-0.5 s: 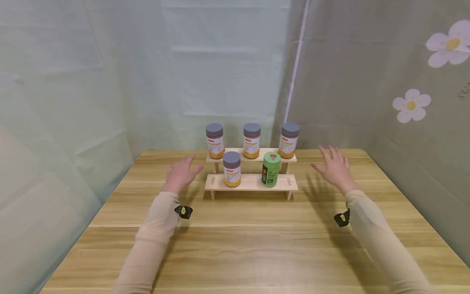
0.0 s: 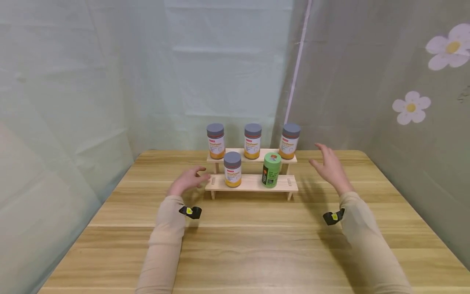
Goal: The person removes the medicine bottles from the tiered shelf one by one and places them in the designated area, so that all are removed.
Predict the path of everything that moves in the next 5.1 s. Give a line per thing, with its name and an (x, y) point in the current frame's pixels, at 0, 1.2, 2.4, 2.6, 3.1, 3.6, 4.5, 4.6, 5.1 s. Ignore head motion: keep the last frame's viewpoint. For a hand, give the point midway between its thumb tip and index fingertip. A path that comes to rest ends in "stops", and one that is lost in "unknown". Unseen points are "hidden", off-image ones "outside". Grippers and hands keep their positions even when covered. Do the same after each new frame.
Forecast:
orange medicine bottle with gray cap: (289, 141) (289, 142) (289, 141) (293, 143) (303, 141) (311, 144) (314, 154) (313, 154) (311, 161)
right hand: (306, 151) (289, 131) (286, 131) (290, 131) (303, 130) (311, 135) (314, 145) (313, 146) (309, 152)

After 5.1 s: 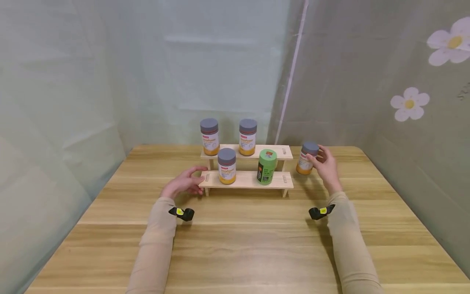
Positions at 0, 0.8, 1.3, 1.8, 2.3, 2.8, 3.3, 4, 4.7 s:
right hand: (306, 149) (300, 155) (302, 156) (303, 157) (302, 157) (302, 151) (308, 142) (290, 137) (263, 133)

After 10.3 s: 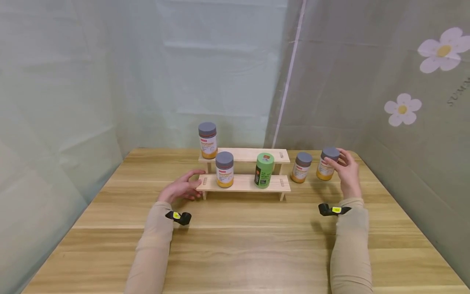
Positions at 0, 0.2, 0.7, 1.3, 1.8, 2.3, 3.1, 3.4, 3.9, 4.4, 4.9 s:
right hand: (324, 152) (320, 156) (323, 157) (322, 160) (324, 159) (321, 160) (328, 154) (329, 150) (322, 143) (311, 142) (295, 142)

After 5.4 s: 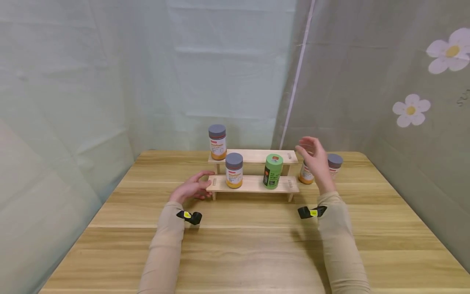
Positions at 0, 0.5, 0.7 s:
right hand: (292, 142) (270, 139) (259, 137)

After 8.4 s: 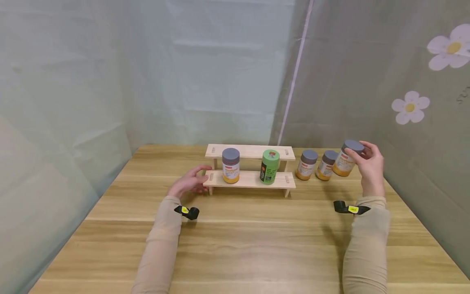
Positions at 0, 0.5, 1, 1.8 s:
orange medicine bottle with gray cap: (347, 158) (350, 169) stops
right hand: (346, 145) (346, 156) (344, 160) (353, 162)

